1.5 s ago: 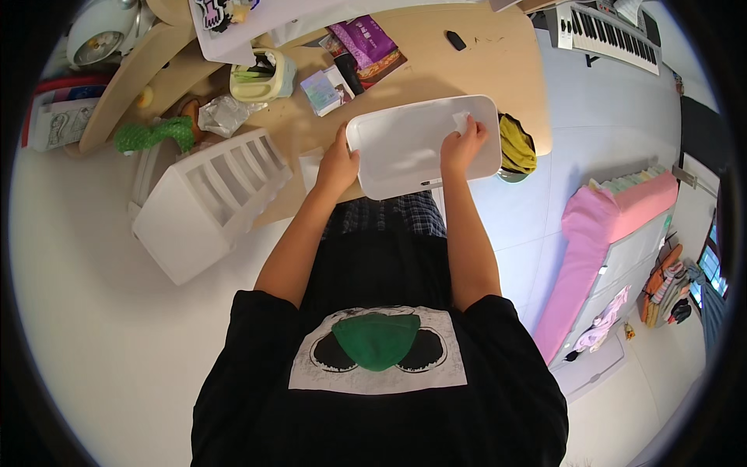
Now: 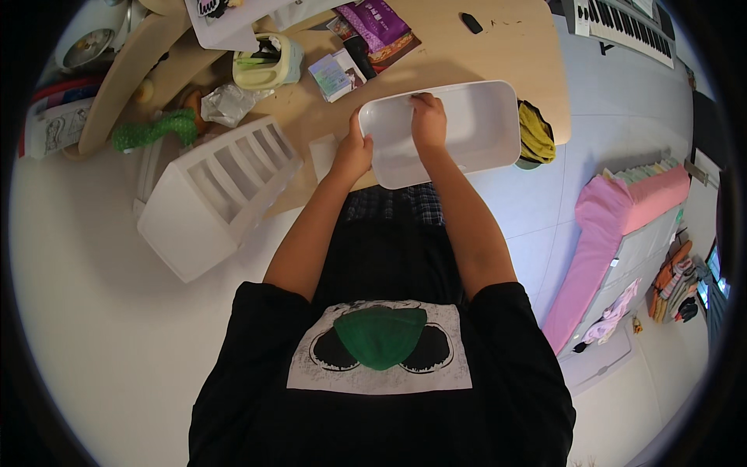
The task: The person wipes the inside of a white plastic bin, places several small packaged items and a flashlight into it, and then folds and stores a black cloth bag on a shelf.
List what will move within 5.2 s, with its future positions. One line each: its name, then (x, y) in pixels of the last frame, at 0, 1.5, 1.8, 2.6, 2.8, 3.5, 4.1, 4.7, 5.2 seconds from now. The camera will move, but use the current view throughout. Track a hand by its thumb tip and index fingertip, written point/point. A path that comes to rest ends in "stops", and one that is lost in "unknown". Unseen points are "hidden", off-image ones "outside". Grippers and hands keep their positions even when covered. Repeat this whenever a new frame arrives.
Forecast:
small white wipe: (416, 100) (377, 112) (377, 126) (405, 109) (382, 108) (389, 133) (387, 119) (418, 122) (384, 126)
right hand: (417, 106)/(413, 101) (387, 119)/(378, 114) (386, 131)/(380, 129) (406, 118)/(400, 115) (388, 121)/(382, 116) (399, 142)/(391, 138) (395, 128)/(387, 122) (423, 131)/(417, 125) (384, 129)/(383, 124)

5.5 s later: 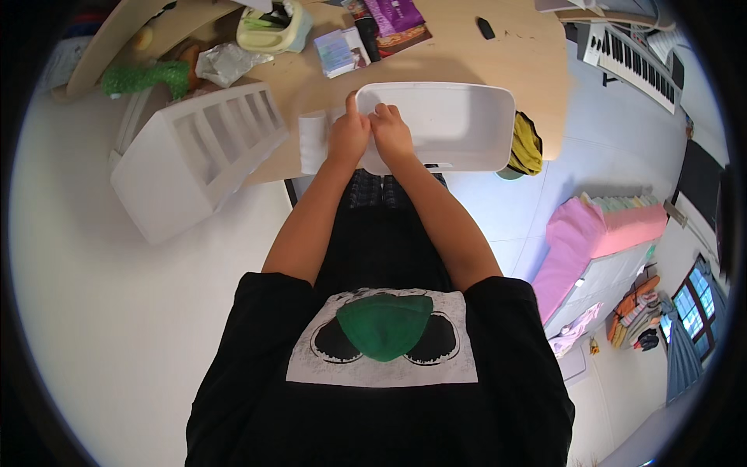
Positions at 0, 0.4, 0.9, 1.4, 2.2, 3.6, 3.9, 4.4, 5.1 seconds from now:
small white wipe: (422, 105) (481, 94) (455, 104) (440, 91) hidden (413, 132) (410, 139) (412, 133) hidden
left hand: (364, 117)/(353, 93) (359, 113)/(350, 89) (352, 115)/(343, 92) (349, 112)/(341, 89) (354, 113)/(347, 91) stops
right hand: (378, 123)/(378, 120) (474, 102)/(473, 100) (447, 113)/(447, 108) (435, 103)/(436, 101) (466, 150)/(466, 150) (421, 152)/(418, 154) (422, 154)/(419, 156) (420, 140)/(413, 141) (374, 148)/(371, 147)

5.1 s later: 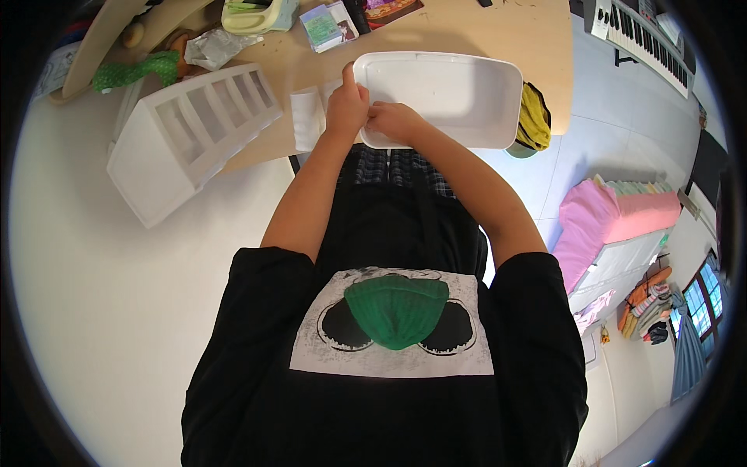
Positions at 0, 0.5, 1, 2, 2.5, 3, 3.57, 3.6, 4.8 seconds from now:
small white wipe: hidden hidden (389, 66) (366, 85) (361, 107) (364, 124) hidden hidden hidden
left hand: (361, 88)/(350, 65) (363, 87)/(354, 65) (358, 91)/(348, 64) (357, 93)/(358, 67) (354, 92)/(350, 68) (354, 91)/(354, 66) (359, 89)/(352, 69) (360, 90)/(351, 71) (363, 101)/(358, 106)
right hand: (379, 126)/(376, 126) (397, 127)/(393, 128) (394, 71)/(395, 68) (366, 87)/(368, 83) (363, 110)/(364, 103) (364, 126)/(366, 122) (364, 119)/(367, 124) (364, 119)/(367, 123) (377, 142)/(379, 142)

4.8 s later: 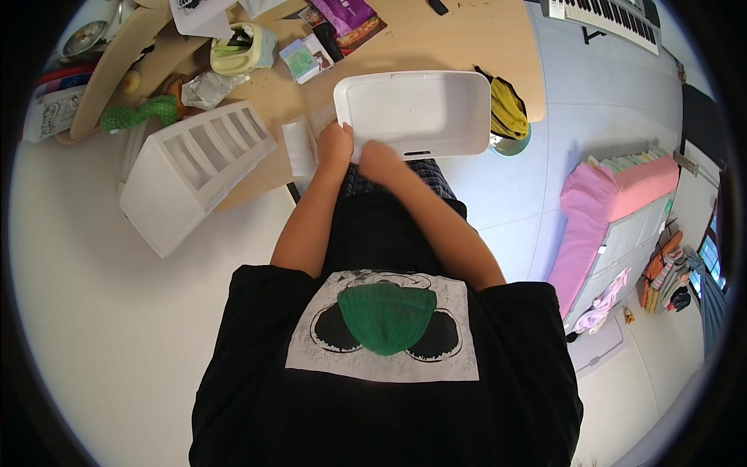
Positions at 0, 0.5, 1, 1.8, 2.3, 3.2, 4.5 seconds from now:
small white wipe: hidden hidden hidden hidden (448, 89) (403, 71) (446, 60)
left hand: (346, 124)/(342, 130) (348, 125)/(344, 132) (347, 125)/(344, 132) (348, 125)/(343, 130) (344, 109)/(326, 79) (330, 108)/(327, 80) (391, 69)/(415, 52)
right hand: (365, 162)/(367, 161) (425, 136)/(424, 135) (448, 131)/(449, 131) (476, 142)/(475, 139) (445, 99)/(449, 87) (400, 75)/(402, 74) (446, 65)/(448, 64)

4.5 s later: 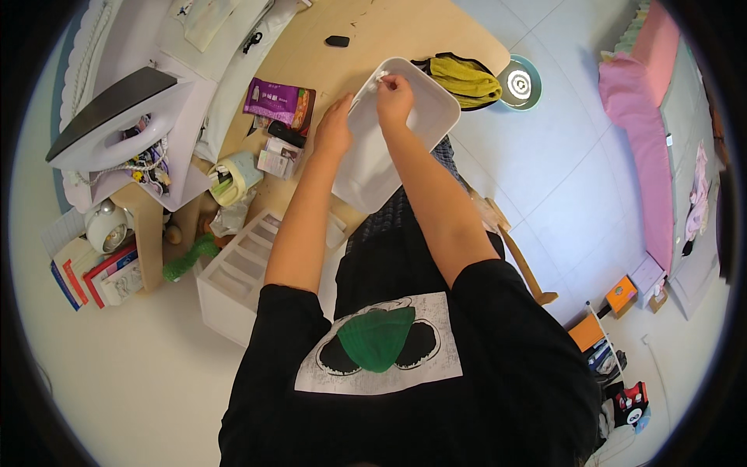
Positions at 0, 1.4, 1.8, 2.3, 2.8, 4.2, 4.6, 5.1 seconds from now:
white plastic bin: (391, 134) (392, 134) (390, 134) (388, 134) (375, 143) (366, 151) stops
small white wipe: (378, 81) (382, 72) (369, 95) (377, 62) hidden (348, 78) (336, 105) (329, 103)
left hand: (340, 123)/(347, 96) (338, 129)/(349, 99) (339, 126)/(346, 98) (340, 126)/(343, 103) (346, 123)/(350, 103) (330, 197)/(319, 190) (312, 200)/(303, 197) (291, 152)/(286, 157)
right hand: (381, 84)/(382, 81) (384, 74)/(384, 73) (367, 99)/(366, 99) (388, 88)/(389, 83) (411, 92)/(411, 88) (360, 70)/(357, 57) (339, 89)/(332, 80) (291, 152)/(302, 139)

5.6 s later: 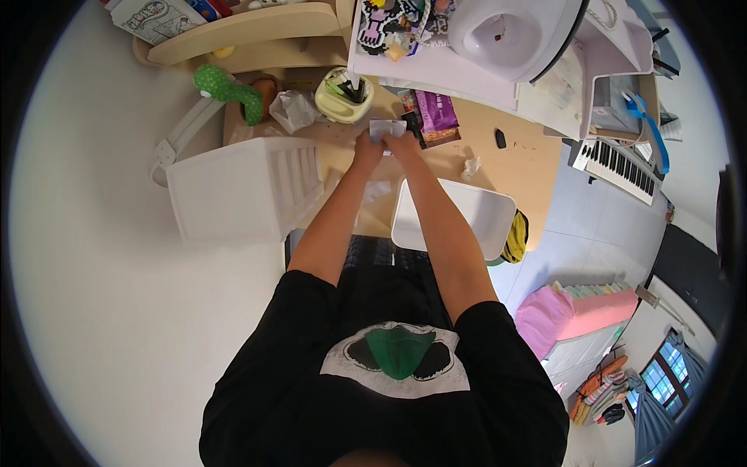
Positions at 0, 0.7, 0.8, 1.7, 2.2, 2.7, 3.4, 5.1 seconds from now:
stack of white card packets: (389, 131) (393, 140) (387, 141) (361, 223) (343, 262) (304, 218) (310, 213) (430, 193)
small blue-green card pack: hidden (371, 137) (361, 141) (345, 154) stops
left hand: (381, 138)/(377, 131) (364, 140)/(368, 134) (355, 145)/(359, 140) (336, 212)/(356, 201) (328, 252)/(334, 243) (291, 216)/(291, 203) (293, 212)/(298, 195) (395, 207)/(381, 184)
right hand: (380, 136)/(401, 138) (383, 138)/(396, 135) (382, 140)/(394, 134) (366, 237)/(372, 210) (356, 264)/(351, 241) (315, 221)/(307, 196) (323, 201)/(317, 192) (436, 192)/(433, 190)

